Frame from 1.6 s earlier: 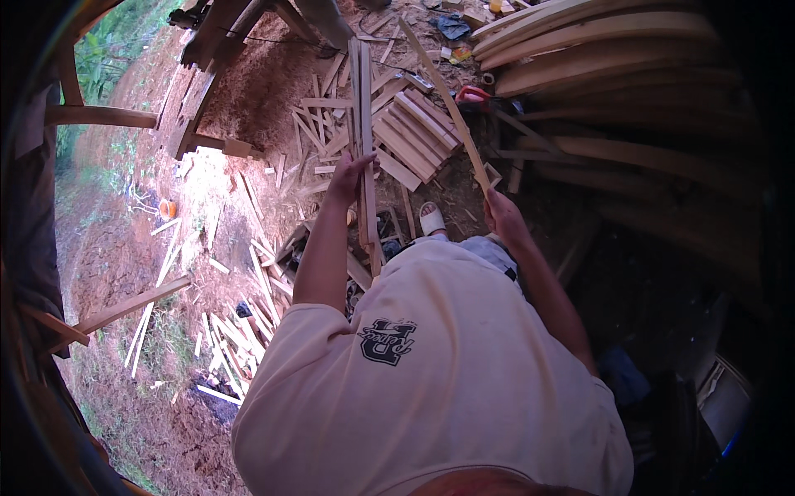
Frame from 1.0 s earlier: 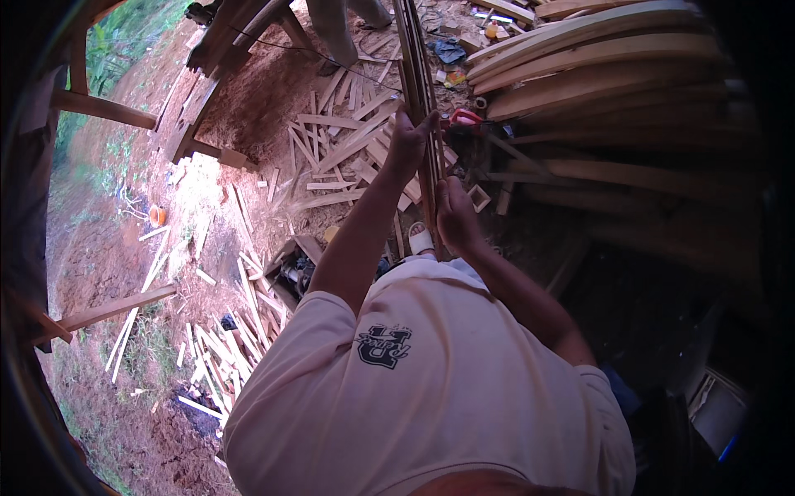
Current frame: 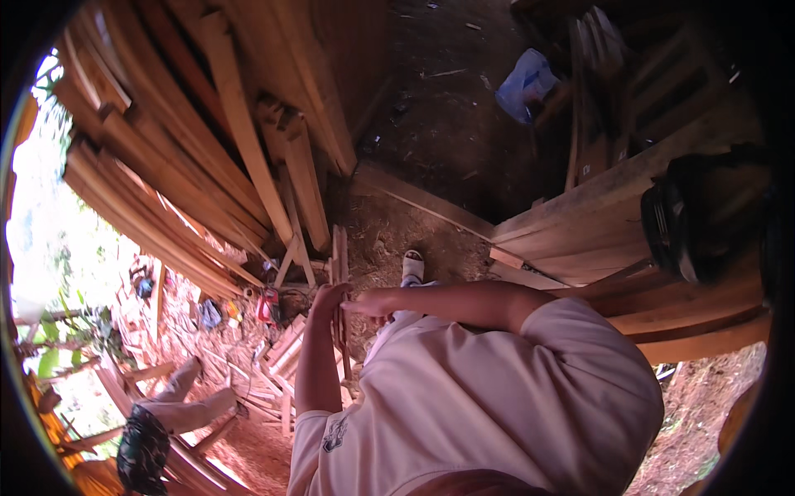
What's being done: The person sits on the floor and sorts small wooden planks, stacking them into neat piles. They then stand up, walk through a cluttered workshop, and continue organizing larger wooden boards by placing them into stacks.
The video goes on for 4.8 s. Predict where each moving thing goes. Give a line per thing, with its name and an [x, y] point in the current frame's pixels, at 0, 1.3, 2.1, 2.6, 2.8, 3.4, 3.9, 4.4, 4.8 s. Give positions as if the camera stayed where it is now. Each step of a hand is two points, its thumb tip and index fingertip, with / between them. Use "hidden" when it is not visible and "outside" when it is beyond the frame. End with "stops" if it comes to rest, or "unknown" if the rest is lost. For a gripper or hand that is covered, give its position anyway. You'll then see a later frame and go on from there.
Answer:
bundle of thin wooden strips: [339, 291] [397, 93] [412, 63] [428, 45] [430, 46] [426, 15] outside outside outside
hand saw with black handle: hidden [603, 122] [603, 122] [587, 105] [584, 116] [617, 91] [569, 12] outside outside
left hand: [347, 285]/[347, 292] [404, 94]/[401, 92] [410, 70]/[404, 70] [430, 50]/[426, 49] [430, 47]/[427, 47] [426, 18]/[424, 17] outside outside outside
right hand: [345, 304]/[371, 319] [499, 81]/[493, 73] [568, 82]/[567, 88] [587, 104]/[596, 115] [588, 104]/[598, 117] [609, 67]/[619, 72] outside outside outside

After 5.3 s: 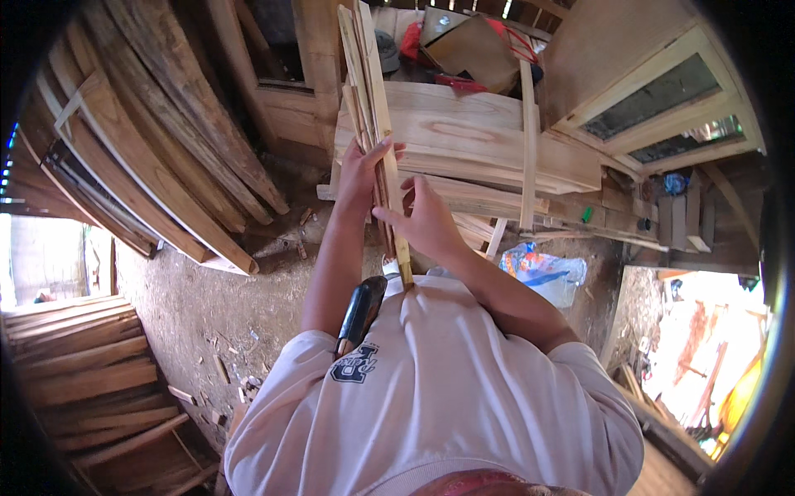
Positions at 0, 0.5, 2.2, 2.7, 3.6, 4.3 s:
bundle of thin wooden strips: [376, 143] [394, 140] [425, 126] [419, 148] [415, 157] [429, 150]
long pale wooden strip: hidden [402, 136] [457, 95] [539, 138] [533, 140] [544, 291]
hand saw with black handle: [360, 315] [339, 305] [395, 291] [407, 306] [419, 312] [398, 304]
left hand: [387, 140]/[385, 133] [405, 147]/[406, 140] [434, 119]/[432, 119] [431, 132]/[424, 132] [425, 139]/[421, 142] [439, 132]/[436, 134]
right hand: [381, 207]/[404, 190] [416, 146]/[416, 136] [481, 176]/[470, 178] [537, 192]/[532, 186] [536, 190]/[531, 182] [576, 348]/[584, 346]

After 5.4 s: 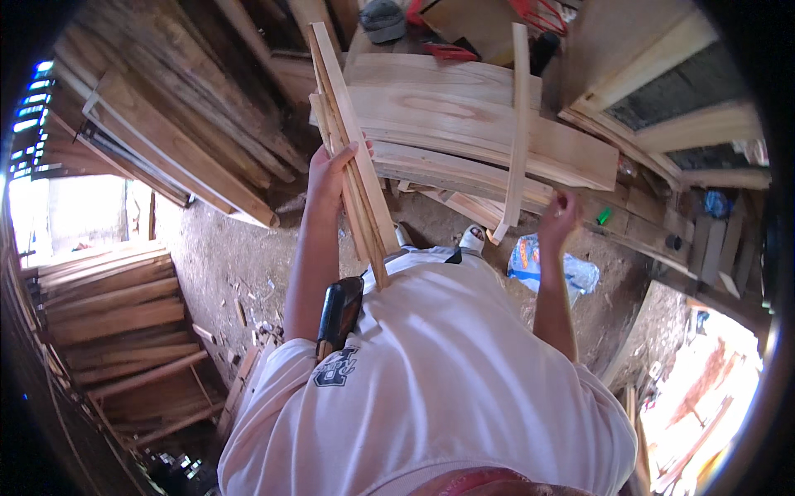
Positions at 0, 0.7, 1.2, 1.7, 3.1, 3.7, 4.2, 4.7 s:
bundle of thin wooden strips: [349, 151] [430, 127] [397, 134] [402, 130] [382, 146] [357, 155] [401, 133] [416, 116]
long pale wooden strip: [352, 130] [461, 114] [538, 124] [532, 123] [526, 218] [469, 169] [465, 165] hidden
long brown wooden strip: hidden [438, 103] [400, 119] [402, 117] [381, 133] [357, 143] [405, 120] [489, 97]
short yellowish wooden strip: hidden [418, 136] [382, 149] [386, 148] [370, 161] [351, 176] [387, 151] hidden
hand saw with black handle: [338, 316] [356, 280] [354, 296] [361, 301] [361, 312] [358, 328] [370, 306] [375, 286]
left hand: [356, 142]/[359, 136] [443, 120]/[443, 115] [410, 127]/[407, 120] [413, 130]/[407, 122] [390, 136]/[387, 129] [369, 154]/[366, 144] [415, 133]/[414, 124] [433, 114]/[429, 98]
right hand: [548, 195]/[553, 188] [461, 170]/[466, 165] [535, 168]/[536, 163] [526, 169]/[526, 167] [568, 257]/[572, 248] [506, 184]/[508, 172] [530, 185]/[533, 179] [498, 153]/[501, 144]

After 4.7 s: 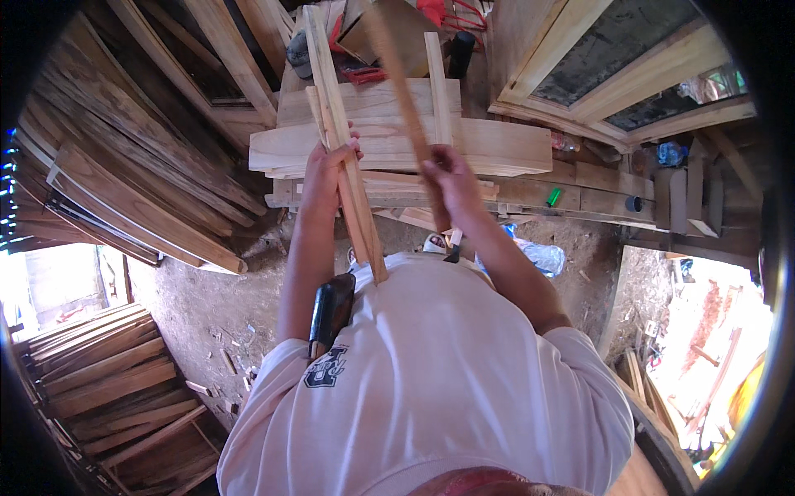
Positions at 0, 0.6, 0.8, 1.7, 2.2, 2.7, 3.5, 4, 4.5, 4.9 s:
bundle of thin wooden strips: [339, 146] [328, 149] [329, 148] [333, 151] [334, 149] [352, 146] [295, 181] [294, 177] [339, 135] hidden
long brown wooden strip: [409, 112] [463, 117] [464, 122] [462, 125] [463, 127] [541, 238] [416, 177] hidden hidden hidden
long pale wooden strip: hidden hidden hidden hidden hidden hidden hidden hidden [346, 142] [431, 103]
hand saw with black handle: [330, 314] [327, 316] [327, 314] [328, 316] [326, 315] [330, 311] [320, 343] [316, 342] [327, 304] [331, 299]
left hand: [354, 142]/[350, 125] [340, 143]/[336, 128] [341, 141]/[337, 127] [345, 144]/[341, 128] [347, 143]/[343, 129] [362, 138]/[360, 125] [308, 175]/[299, 160] [306, 169]/[304, 156] [331, 116]/[348, 117] [340, 110]/[353, 110]
right hand: [426, 164]/[429, 154] [466, 168]/[471, 166] [463, 170]/[468, 168] [463, 175]/[466, 173] [465, 176]/[463, 175] [555, 306]/[561, 301] [451, 192]/[448, 177] [469, 188]/[472, 175] [361, 243]/[371, 210] [439, 186]/[438, 162]

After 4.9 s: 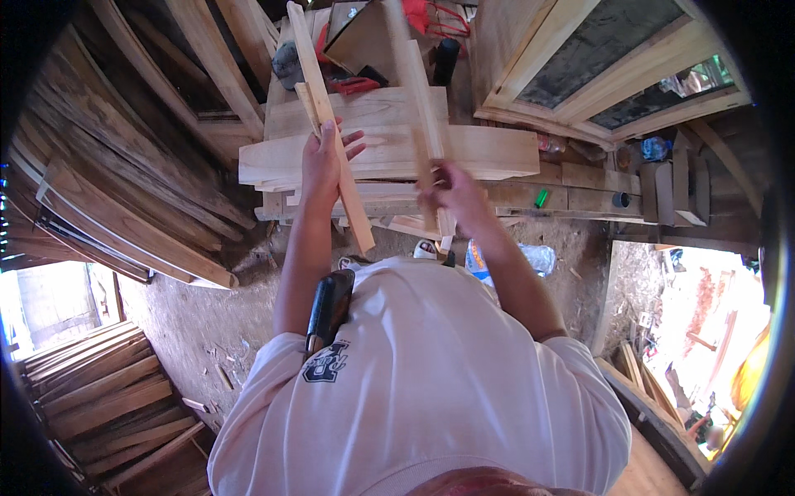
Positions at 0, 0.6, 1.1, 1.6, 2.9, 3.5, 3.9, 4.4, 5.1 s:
long pale wooden strip: [416, 112] [455, 120] [453, 124] [459, 112] [395, 189] [385, 189] [402, 187] hidden hidden
long tan wooden strip: [328, 126] [329, 152] [333, 145] [329, 151] [303, 179] [303, 176] [342, 141] [386, 111] [448, 129]
short yellowish wooden strip: [322, 146] [320, 162] [322, 152] [317, 157] [293, 187] [292, 181] [330, 158] [372, 158] [340, 186]
hand saw with black handle: [328, 311] [325, 325] [324, 321] [323, 322] [323, 353] [314, 353] [326, 328] [339, 313] [325, 336]
left hand: [328, 122]/[339, 121] [330, 148]/[340, 148] [333, 145]/[344, 146] [328, 145]/[340, 146] [303, 175]/[312, 175] [305, 176]/[315, 174] [343, 149]/[356, 147] [362, 126]/[380, 119] [326, 155]/[344, 151]
right hand: [428, 194]/[426, 170] [465, 201]/[464, 187] [463, 206]/[462, 192] [484, 205]/[486, 190] [465, 207]/[463, 196] [458, 195]/[455, 183] [427, 209]/[431, 194] [418, 196]/[421, 182] [457, 192]/[457, 183]

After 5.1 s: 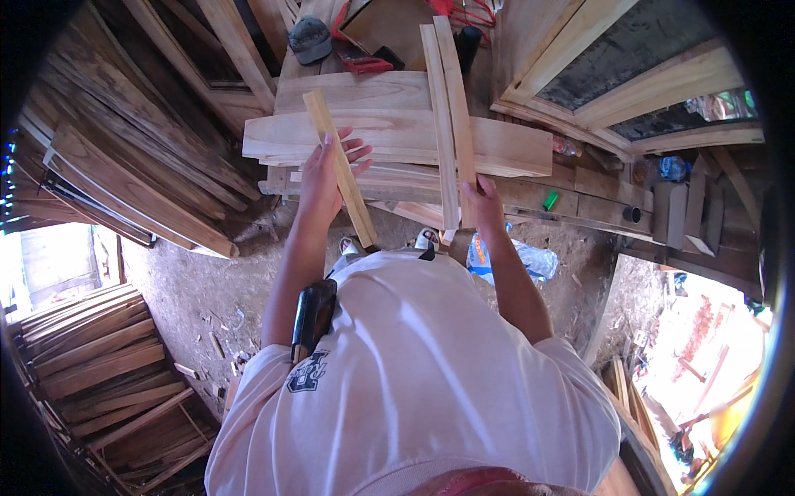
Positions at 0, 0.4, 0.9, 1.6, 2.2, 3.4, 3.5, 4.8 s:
long tan wooden strip: [461, 119] [461, 120] [530, 182] [435, 183] [407, 177] hidden hidden hidden
short yellowish wooden strip: [342, 167] [341, 168] [352, 161] [337, 176] [318, 192] [378, 176] [385, 175] [479, 155]
hand saw with black handle: [312, 319] [309, 319] [314, 309] [313, 326] [304, 342] [319, 314] [322, 312] [330, 311]
left hand: [328, 135]/[349, 132] [327, 136]/[349, 133] [338, 128]/[361, 126] [322, 143]/[345, 140] [301, 162]/[322, 157] [370, 147]/[383, 150] [377, 144]/[390, 147] [422, 190]/[421, 184]
right hand: [464, 184]/[465, 175] [464, 185]/[465, 174] [531, 283]/[533, 270] [506, 221]/[503, 203] [461, 190]/[460, 173] [481, 197]/[484, 193] [473, 199]/[475, 194] [478, 189]/[474, 184]

